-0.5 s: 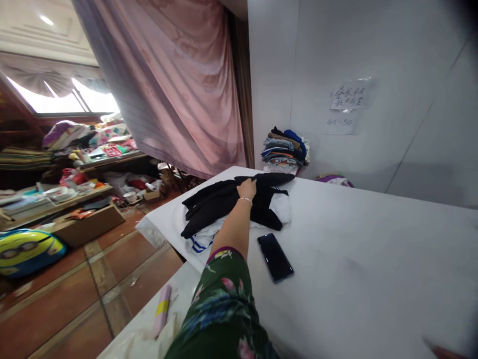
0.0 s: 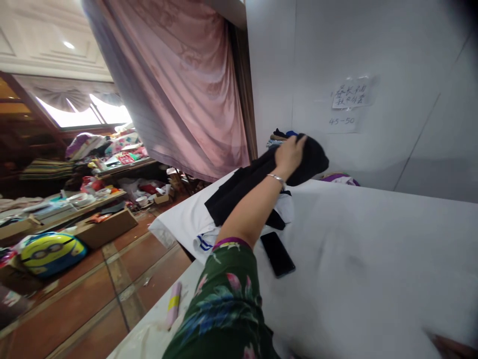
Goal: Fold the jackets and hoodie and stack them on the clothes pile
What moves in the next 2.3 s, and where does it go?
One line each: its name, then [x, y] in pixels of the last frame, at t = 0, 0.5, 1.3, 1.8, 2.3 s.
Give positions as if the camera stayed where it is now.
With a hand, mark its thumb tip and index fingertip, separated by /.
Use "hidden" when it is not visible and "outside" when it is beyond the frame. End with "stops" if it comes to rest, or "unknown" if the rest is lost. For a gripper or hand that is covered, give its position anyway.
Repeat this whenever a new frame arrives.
black blazer with crest: [258, 182] [404, 306] [397, 304] [427, 327] [422, 324]
left hand: [305, 137]/[299, 145] outside [339, 229]/[330, 228] [346, 255]/[328, 251] [372, 222]/[369, 209]

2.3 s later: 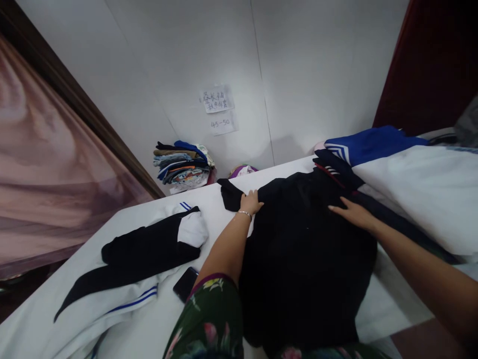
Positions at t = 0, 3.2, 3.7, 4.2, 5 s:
black blazer with crest: [306, 254] hidden hidden [289, 217] [286, 252]

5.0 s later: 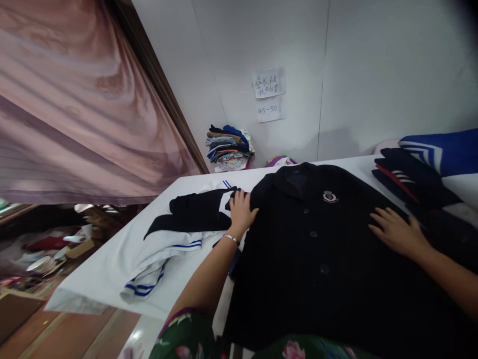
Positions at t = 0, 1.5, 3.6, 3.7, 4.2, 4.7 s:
black blazer with crest: [317, 249] [323, 257] [323, 267] [323, 269] [321, 264] [322, 263]
left hand: [258, 210]/[253, 196] [274, 220]/[266, 211] [249, 253]/[244, 240] [267, 241]/[261, 227] [279, 226]/[271, 215] [278, 225]/[271, 214]
right hand: [367, 225]/[362, 217] [391, 211]/[387, 208] unknown

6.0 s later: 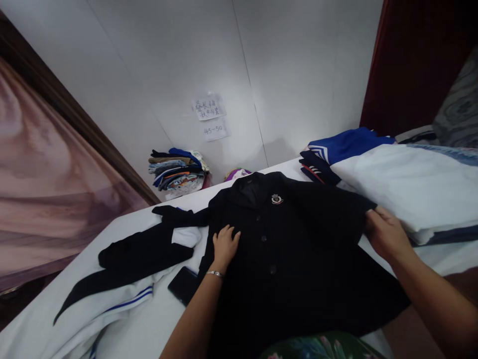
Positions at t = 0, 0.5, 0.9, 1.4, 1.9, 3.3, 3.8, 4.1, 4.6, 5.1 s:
black blazer with crest: [280, 257] [272, 258] [275, 260] [274, 259] [273, 258] [282, 260] [277, 266] [255, 267] [248, 262] [256, 262]
left hand: [240, 233]/[237, 228] [297, 221]/[309, 231] [283, 224]/[281, 228] [296, 240]/[293, 240] [298, 247]/[293, 243] [235, 193]/[238, 192] [224, 147]/[225, 148] [200, 149]/[201, 151] [184, 201]/[185, 202] [231, 203]/[232, 203]
right hand: [360, 208]/[358, 209] [335, 231]/[327, 218] [317, 268]/[306, 254] [329, 246]/[320, 238] [293, 204]/[289, 203] [339, 237]/[337, 223] [326, 260]/[312, 231] [276, 286]/[265, 258] [271, 241]/[266, 226] [269, 245]/[268, 231]

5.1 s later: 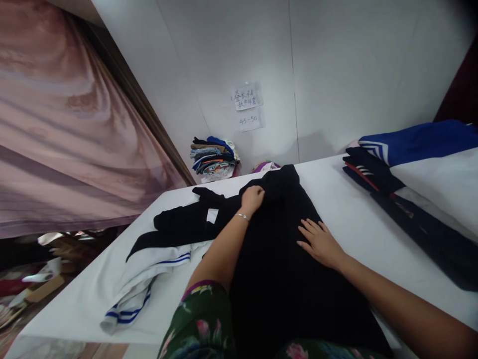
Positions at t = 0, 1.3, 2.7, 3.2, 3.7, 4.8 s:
black blazer with crest: [282, 254] [284, 240] [282, 258] [282, 263] [280, 259] [284, 259]
left hand: [262, 192]/[263, 192] [295, 195]/[288, 190] [308, 224]/[302, 214] [301, 222]/[296, 215] [247, 218]/[240, 207] [310, 251]/[306, 254]
right hand: [299, 241]/[297, 227] [299, 242]/[295, 229] [320, 308]/[309, 278] [317, 302]/[302, 270] [305, 282]/[298, 255] [307, 279]/[297, 254]

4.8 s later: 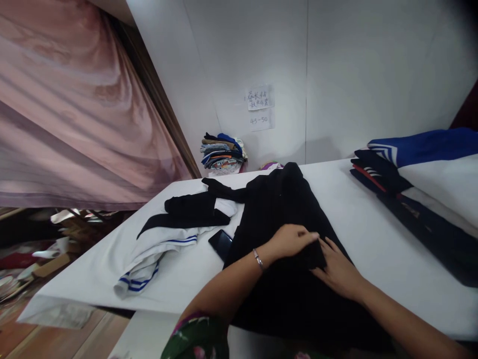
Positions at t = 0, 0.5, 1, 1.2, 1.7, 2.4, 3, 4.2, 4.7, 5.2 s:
black blazer with crest: [288, 244] [290, 248] [289, 247] [290, 247] [292, 249] [289, 247] [287, 243] [282, 232] [282, 216] [284, 223]
right hand: [309, 265]/[300, 242] [326, 248]/[311, 227] [287, 203]/[286, 202] [281, 207]/[283, 209] [299, 196]/[301, 195] [316, 205]/[312, 201] [281, 188]/[281, 174] [308, 174]/[310, 176] unknown

